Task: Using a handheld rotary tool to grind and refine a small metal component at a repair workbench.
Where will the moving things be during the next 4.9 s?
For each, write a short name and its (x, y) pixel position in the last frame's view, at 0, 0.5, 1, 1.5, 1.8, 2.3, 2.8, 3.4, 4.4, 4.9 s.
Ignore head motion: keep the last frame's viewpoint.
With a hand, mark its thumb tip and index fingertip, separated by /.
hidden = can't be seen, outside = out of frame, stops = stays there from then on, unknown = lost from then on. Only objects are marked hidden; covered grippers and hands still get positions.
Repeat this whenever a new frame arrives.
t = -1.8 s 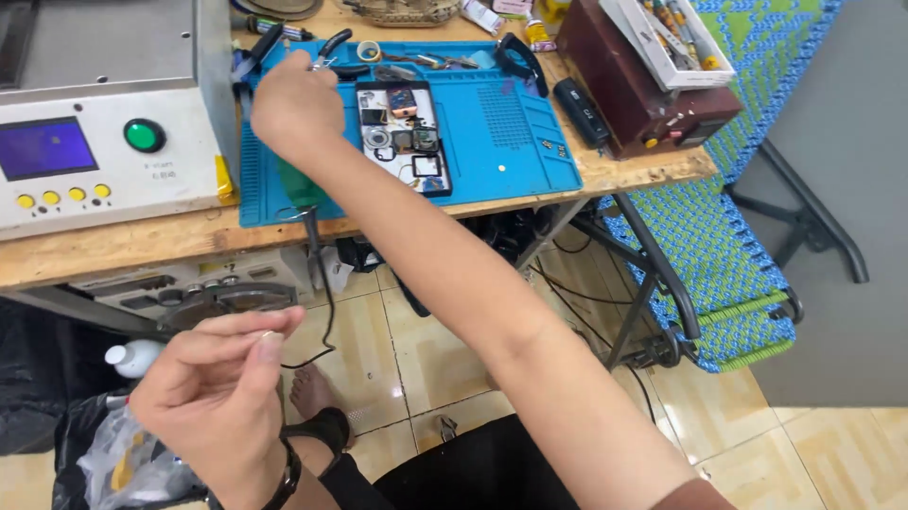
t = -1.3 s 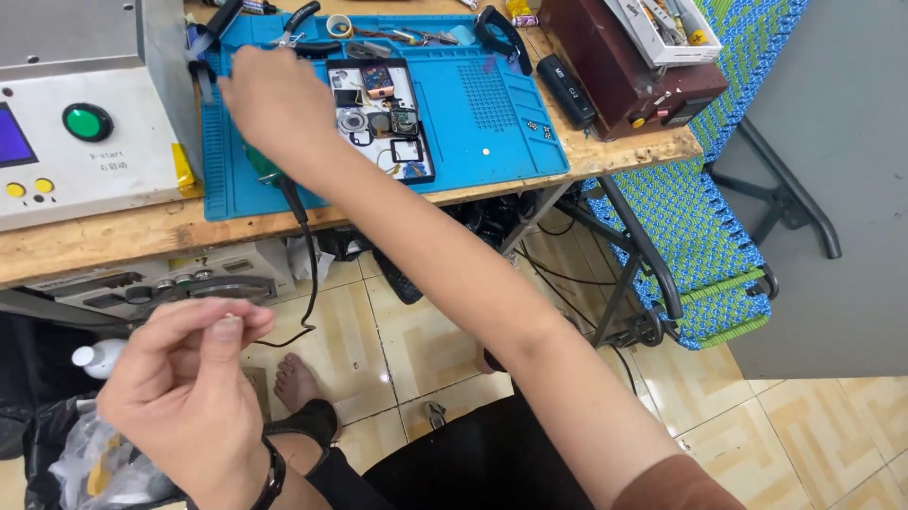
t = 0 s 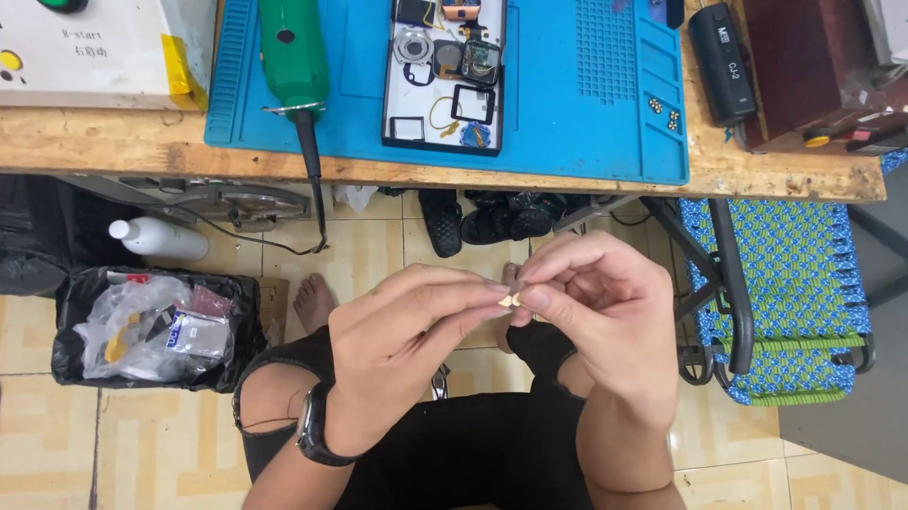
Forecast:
small gold metal component: (509, 300) (503, 301) (497, 301) (490, 302) (485, 305) (490, 308) (506, 344) (496, 331) (486, 337) (486, 388)
left hand: (497, 310)/(500, 291) (500, 308)/(499, 297) (484, 310)/(485, 298) (489, 312)/(472, 280) (482, 316)/(464, 292) (484, 314)/(471, 294) (506, 351)/(475, 328) (493, 347)/(465, 315) (484, 360)/(462, 337) (462, 384)/(476, 374)
right hand: (523, 296)/(534, 279) (516, 294)/(527, 277) (500, 301)/(496, 280) (502, 301)/(502, 290) (496, 304)/(504, 287) (498, 320)/(507, 282) (514, 343)/(510, 305) (498, 324)/(491, 289) (493, 339)/(535, 298) (528, 428)/(582, 437)

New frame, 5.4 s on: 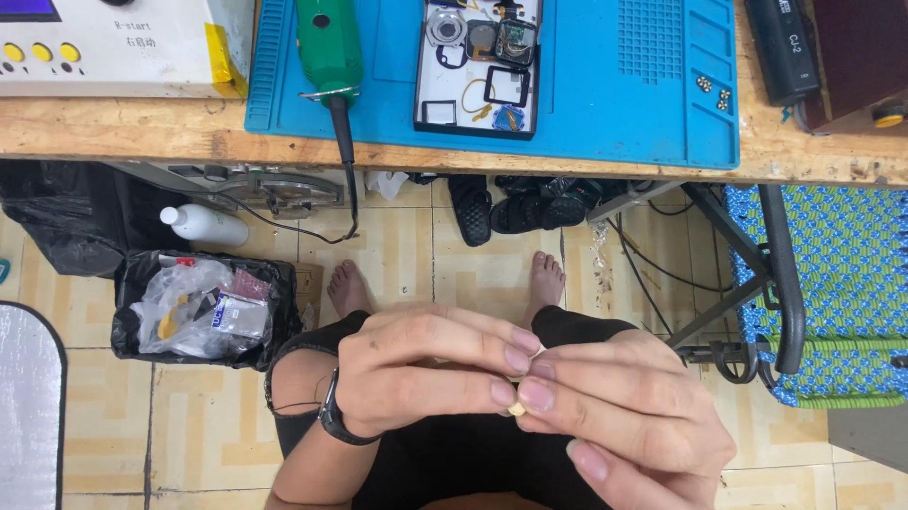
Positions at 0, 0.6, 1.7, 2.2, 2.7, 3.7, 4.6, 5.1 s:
small gold metal component: (516, 408) (524, 424) (505, 316) (502, 287) (500, 265) (451, 248) (274, 340) (320, 281)
green rotary tool: (328, 33) (328, 33) (328, 33) (328, 33) (328, 33) (328, 33) (300, 7) (488, 206)
left hand: (503, 386)/(513, 387) (498, 404)/(505, 399) (508, 320)/(495, 303) (506, 305)/(494, 279) (497, 276)/(494, 260) (449, 253)/(446, 240) (281, 354)/(266, 338) (322, 291)/(309, 270)
right hand: (587, 441)/(540, 404) (583, 425)/(605, 433) (512, 307)/(534, 273) (513, 289)/(534, 256) (507, 270)/(515, 252) (770, 108)/(766, 95) (289, 34)/(332, 5) (505, 257)/(464, 122)

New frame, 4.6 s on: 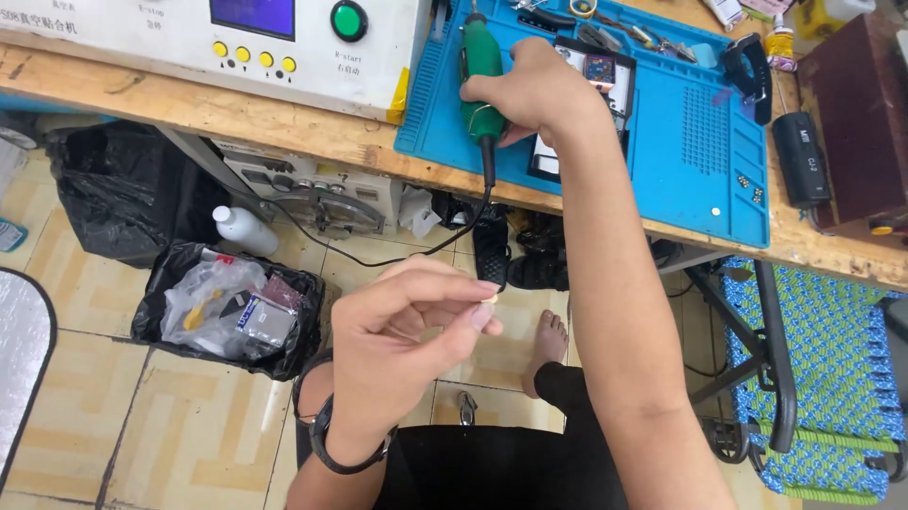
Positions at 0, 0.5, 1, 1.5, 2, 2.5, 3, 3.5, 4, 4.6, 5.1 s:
small gold metal component: (490, 299) (498, 268) (590, 275) (582, 278) (574, 280) (573, 285) (572, 289) (570, 293) (570, 300) (565, 304) (564, 307)
green rotary tool: (481, 76) (620, 235) (664, 296) (649, 300) (592, 357) (591, 371) (591, 374) stops
left hand: (487, 312)/(489, 295) (499, 276)/(493, 259) (589, 287)/(588, 274) (573, 291)/(574, 277) (563, 289)/(557, 263) (562, 293)/(520, 283) (562, 297)/(500, 298) (562, 300)/(489, 302) (559, 306)/(483, 301) (554, 308)/(478, 303) (551, 310)/(477, 306)
right hand: (465, 92)/(493, 79) (653, 270)/(604, 176) (686, 349)/(692, 229) (656, 351)/(647, 249) (584, 339)/(576, 243) (575, 365)/(542, 279) (575, 370)/(545, 281) (574, 375)/(547, 286) (575, 381)/(543, 292) (577, 388)/(544, 297) (578, 388)/(540, 299)

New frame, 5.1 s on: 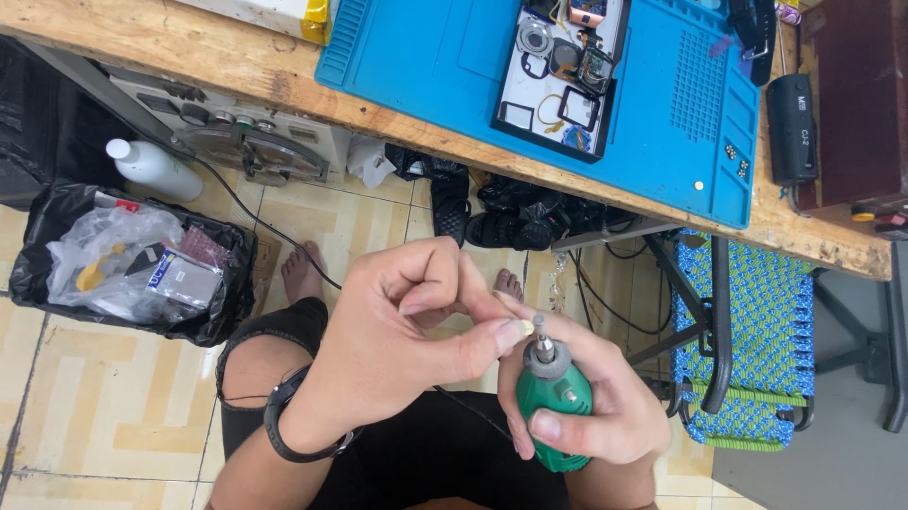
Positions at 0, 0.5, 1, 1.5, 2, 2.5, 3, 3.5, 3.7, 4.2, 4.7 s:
small gold metal component: (526, 327) (513, 337) (509, 343) (503, 351) (490, 361) (482, 360) (479, 352) (539, 304) (541, 303) (536, 298) (534, 307)
green rotary tool: (553, 405) (548, 410) (545, 410) (544, 411) (543, 408) (539, 404) (536, 400) (554, 402) (555, 399) (550, 393) (570, 393)
left hand: (509, 329)/(410, 323) (502, 340)/(398, 315) (500, 342)/(399, 323) (485, 351)/(394, 321) (480, 359)/(389, 317) (469, 363)/(386, 312) (468, 351)/(391, 312) (524, 310)/(441, 315) (528, 311)/(439, 318) (524, 307)/(439, 318) (529, 312)/(485, 283)
right hand: (536, 424)/(496, 304) (530, 432)/(496, 319) (525, 431)/(485, 321) (525, 436)/(482, 326) (519, 442)/(473, 332) (514, 438)/(471, 333) (512, 432)/(470, 328) (537, 410)/(504, 280) (538, 409)/(504, 281) (529, 405)/(502, 278) (545, 412)/(509, 288)

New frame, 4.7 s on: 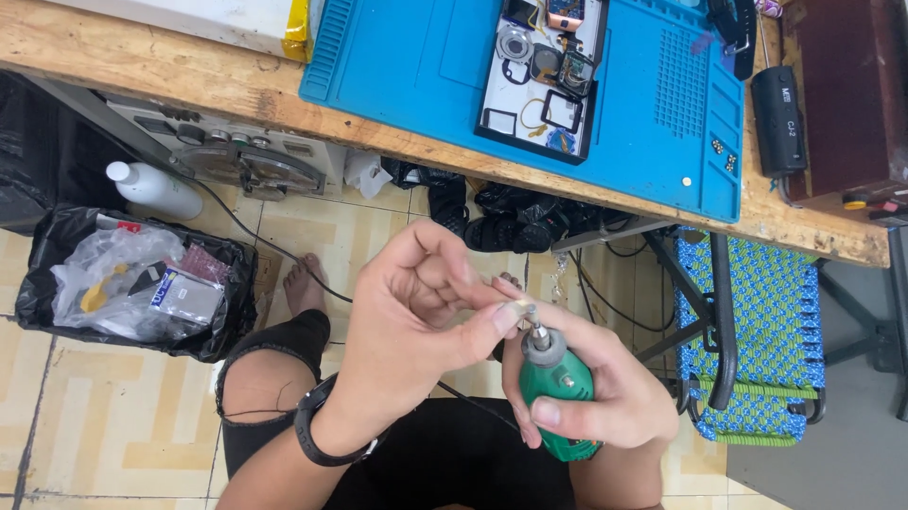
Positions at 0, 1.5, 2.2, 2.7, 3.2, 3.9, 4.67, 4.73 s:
small gold metal component: (518, 309) (530, 314) (520, 298) (514, 309) (514, 314) (508, 327) stops
green rotary tool: (558, 392) (588, 386) (565, 384) (563, 389) (566, 390) stops
left hand: (513, 313)/(469, 286) (524, 325)/(522, 304) (516, 308)/(514, 288) (510, 317)/(468, 294) (507, 316)/(446, 307) (502, 332)/(437, 309) (498, 340)/(439, 310) (499, 339)/(438, 309)
right hand: (534, 413)/(494, 291) (562, 395)/(517, 287) (532, 398)/(507, 275) (538, 406)/(486, 286) (539, 408)/(489, 289) (535, 422)/(488, 301) stops

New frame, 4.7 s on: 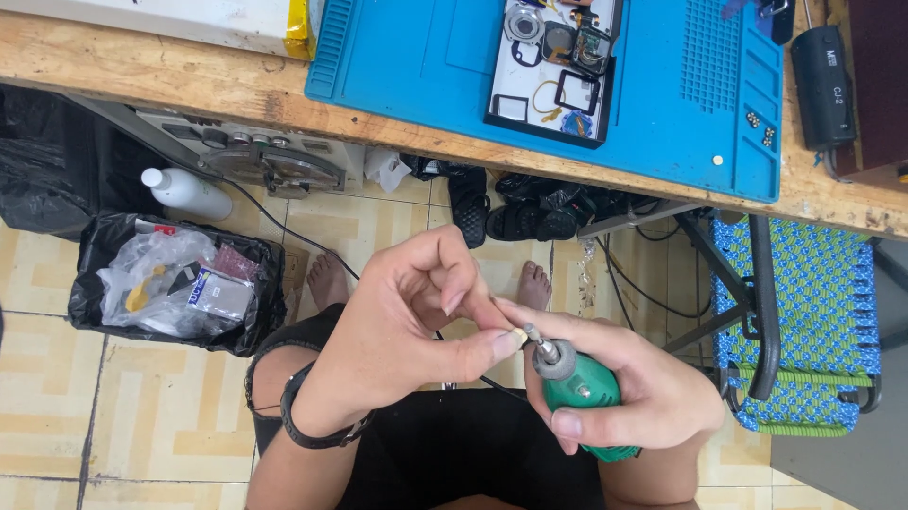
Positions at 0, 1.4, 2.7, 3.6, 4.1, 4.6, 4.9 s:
small gold metal component: (519, 336) (530, 308) (538, 307) (546, 326) (542, 330) (566, 337) (583, 341)
green rotary tool: (583, 398) (583, 391) (583, 388) (605, 390) (599, 391) (634, 342) (642, 341)
left hand: (511, 340)/(448, 311) (525, 320)/(529, 261) (529, 321)/(530, 299) (545, 341)/(540, 314) (544, 339)/(534, 325) (565, 341)/(562, 329) (580, 344)/(579, 333)
right hand: (554, 428)/(502, 306) (561, 405)/(507, 282) (555, 408)/(511, 277) (577, 408)/(536, 284) (564, 417)/(533, 281) (595, 347)/(600, 219) (592, 337)/(604, 236)

